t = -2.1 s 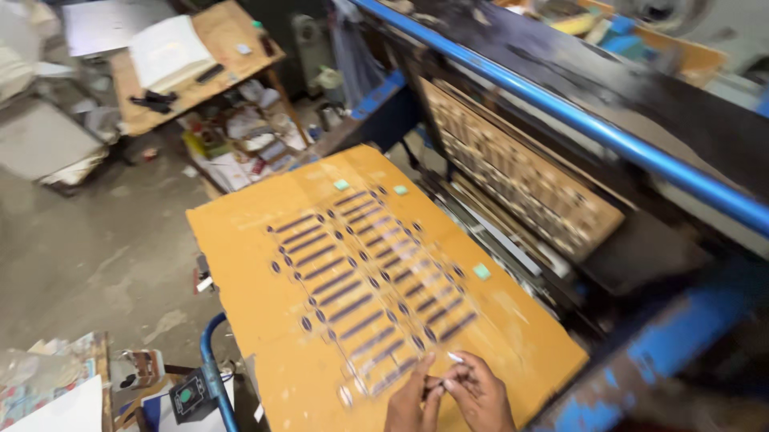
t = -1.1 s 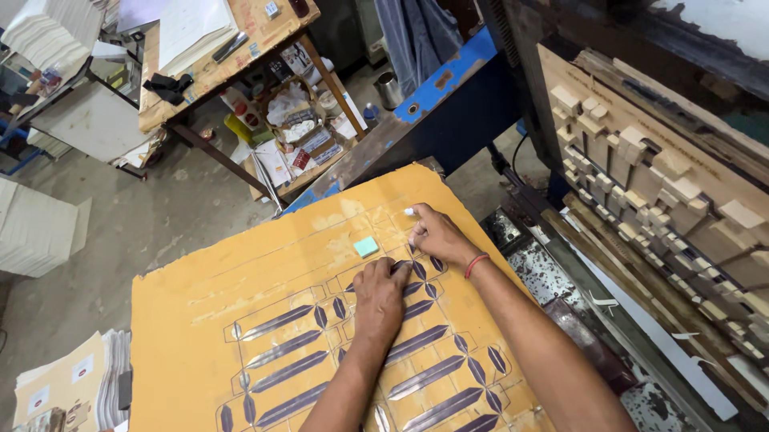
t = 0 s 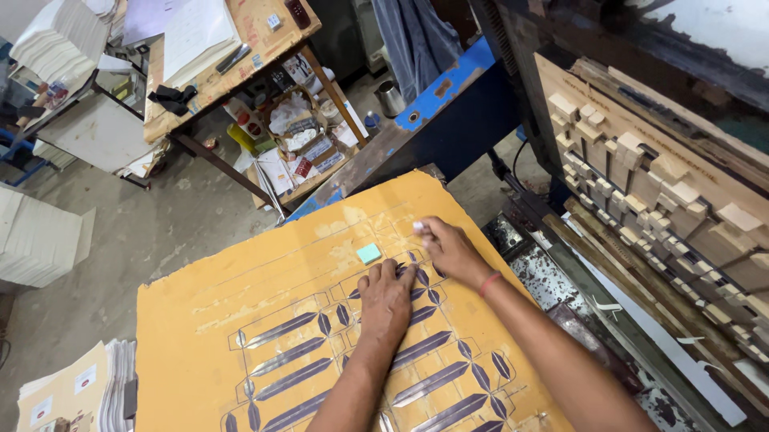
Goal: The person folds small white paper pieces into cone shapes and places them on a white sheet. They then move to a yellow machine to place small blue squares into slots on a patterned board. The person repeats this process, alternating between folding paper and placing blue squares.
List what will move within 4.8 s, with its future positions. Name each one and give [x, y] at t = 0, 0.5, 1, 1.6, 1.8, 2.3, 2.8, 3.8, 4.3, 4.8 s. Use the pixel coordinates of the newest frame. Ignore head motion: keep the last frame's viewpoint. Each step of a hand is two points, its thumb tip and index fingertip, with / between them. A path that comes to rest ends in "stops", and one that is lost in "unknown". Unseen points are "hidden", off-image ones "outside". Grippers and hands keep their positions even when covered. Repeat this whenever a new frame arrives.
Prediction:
small paper patch: [423, 253] [415, 262] [415, 261] [401, 261] [396, 261] [408, 255] stops
left hand: [401, 287]/[414, 264] [399, 287]/[413, 262] [399, 286]/[414, 259] [385, 289]/[379, 240] [388, 292]/[379, 240] [397, 290]/[407, 268] [397, 289]/[406, 269] [391, 277]/[403, 257] stops
right hand: [424, 243]/[419, 230] [440, 266]/[421, 257] [437, 264]/[420, 256] [422, 242]/[419, 226] [402, 257]/[398, 236] [407, 246]/[401, 229] [406, 249]/[396, 232] [434, 278]/[413, 261] [433, 278]/[413, 262] [449, 260]/[432, 246]

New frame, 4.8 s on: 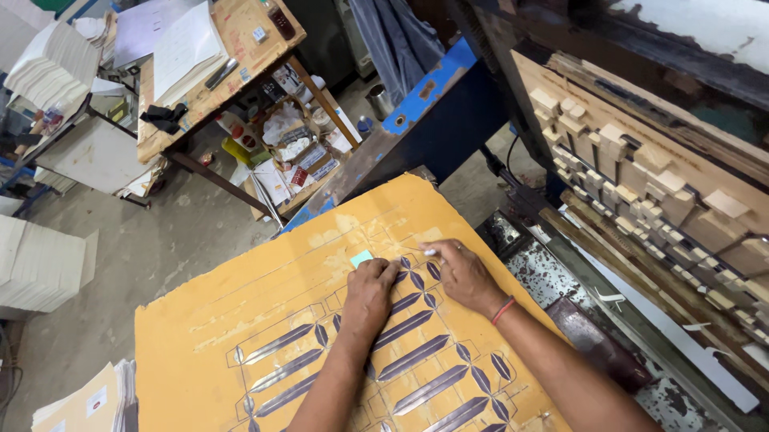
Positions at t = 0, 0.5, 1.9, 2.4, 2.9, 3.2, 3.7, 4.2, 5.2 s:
left hand: [388, 282]/[398, 263] [386, 285]/[396, 268] outside outside unknown

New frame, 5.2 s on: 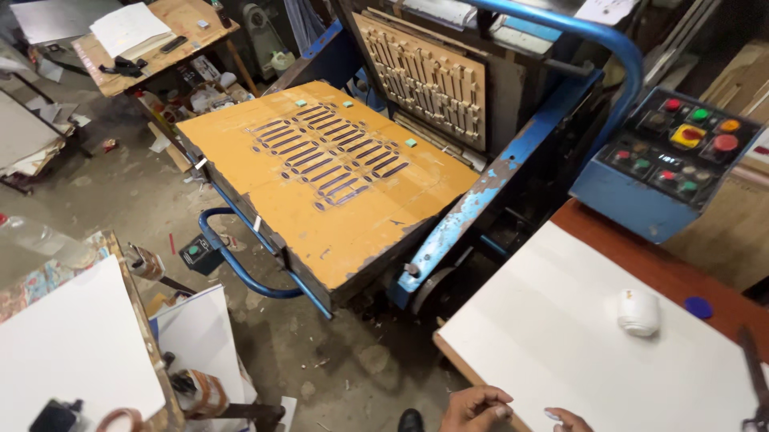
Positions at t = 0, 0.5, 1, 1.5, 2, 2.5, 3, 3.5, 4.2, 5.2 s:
left hand: [498, 406]/[504, 400] outside/[549, 419] [501, 403]/[499, 385] [485, 402]/[485, 386] outside outside outside outside outside [574, 420]/[577, 426]
right hand: [544, 416]/[538, 403] [578, 430]/[581, 407] outside/[567, 422] outside outside outside outside outside outside outside/[592, 422]

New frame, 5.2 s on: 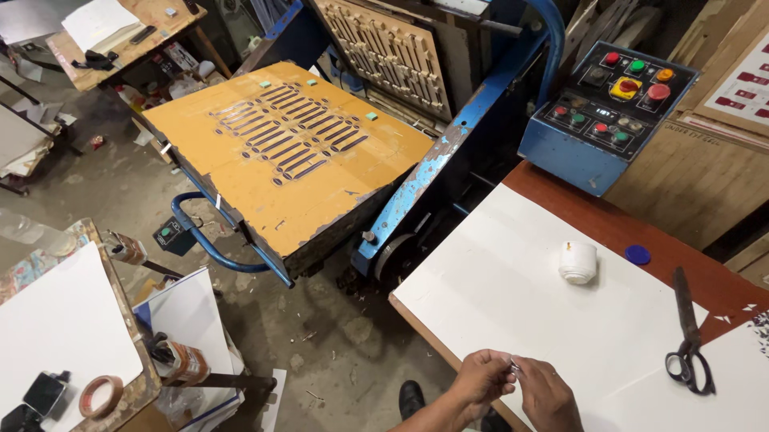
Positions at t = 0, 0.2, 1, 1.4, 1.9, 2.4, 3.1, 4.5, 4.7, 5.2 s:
small white paper sliver: [514, 368] [515, 364] [522, 369] [527, 370] [536, 366] [526, 373] [516, 381] [515, 376] [517, 367] [513, 381]
left hand: [508, 357]/[510, 362] [508, 358]/[510, 363] [514, 363]/[515, 366] [516, 364]/[518, 365] [505, 355]/[510, 356] [499, 370]/[500, 355] [508, 372]/[506, 359] [501, 369]/[501, 355] [483, 356]/[490, 348] [509, 373]/[510, 373]
right hand: [522, 373]/[520, 357] [523, 373]/[523, 356] [528, 371]/[532, 356] [530, 368]/[536, 353] [540, 367]/[549, 350] [529, 374]/[540, 355] [523, 378]/[532, 359] [524, 374]/[531, 355] [524, 369]/[532, 348] [520, 374]/[526, 351]

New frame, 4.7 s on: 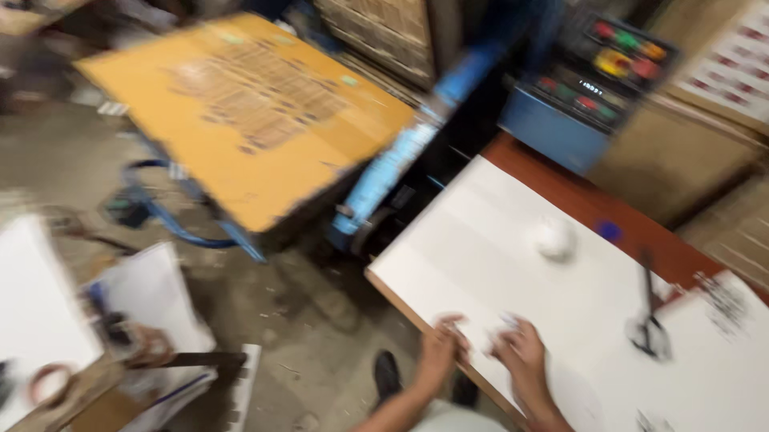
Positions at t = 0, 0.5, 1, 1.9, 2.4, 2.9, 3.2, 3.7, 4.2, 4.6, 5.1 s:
small white paper sliver: [491, 338] [489, 352] [504, 371] [463, 258] stops
small white paper sliver: hidden hidden hidden hidden hidden hidden hidden hidden hidden outside [610, 412]
left hand: [459, 328]/[466, 321] [485, 345]/[485, 344] [495, 365]/[496, 370] [437, 289]/[448, 269] [442, 276]/[450, 258] [438, 273]/[447, 251] [425, 306]/[433, 288] [507, 376]/[514, 365] [592, 425]/[599, 422] [612, 421]/[613, 413] [606, 391]/[611, 395]
right hand: [498, 339]/[505, 319] [496, 346]/[501, 323] [507, 370]/[509, 355] [468, 256]/[464, 245] [469, 251]/[465, 237] [468, 273]/[462, 252] [468, 270]/[464, 248] [578, 423]/[579, 411] outside/[666, 430] outside [624, 420]/[637, 402]

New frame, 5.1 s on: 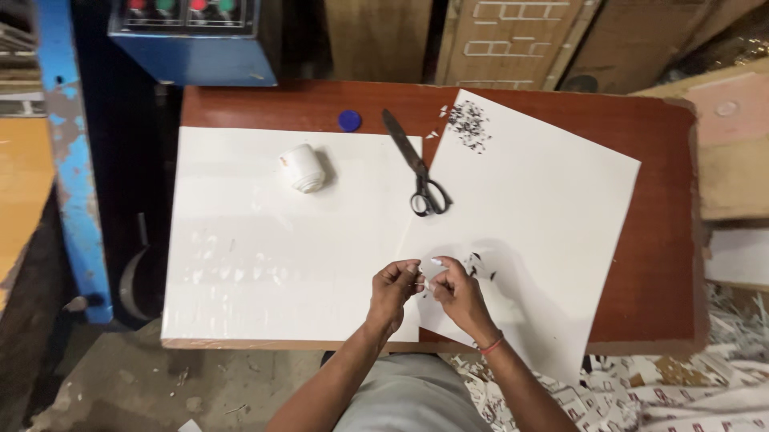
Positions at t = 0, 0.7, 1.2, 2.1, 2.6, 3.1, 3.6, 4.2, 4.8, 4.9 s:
small white paper sliver: [424, 283] [369, 274] [337, 281] [330, 286] [307, 280] [265, 241] [259, 243] [258, 243] [249, 242] [249, 242]
left hand: [414, 268]/[421, 267] [357, 274]/[358, 264] [332, 283]/[327, 269] [324, 287]/[315, 272] [292, 281]/[282, 270] [252, 272]/[249, 249] [261, 271]/[257, 248] [249, 268]/[243, 250] stops
right hand: [434, 283]/[437, 259] [368, 270]/[370, 249] [341, 278]/[336, 260] [331, 283]/[327, 261] [307, 268]/[304, 250] [265, 230]/[251, 221] [277, 249]/[255, 238] [280, 245]/[256, 232] [271, 236]/[239, 234] [271, 235]/[238, 233]

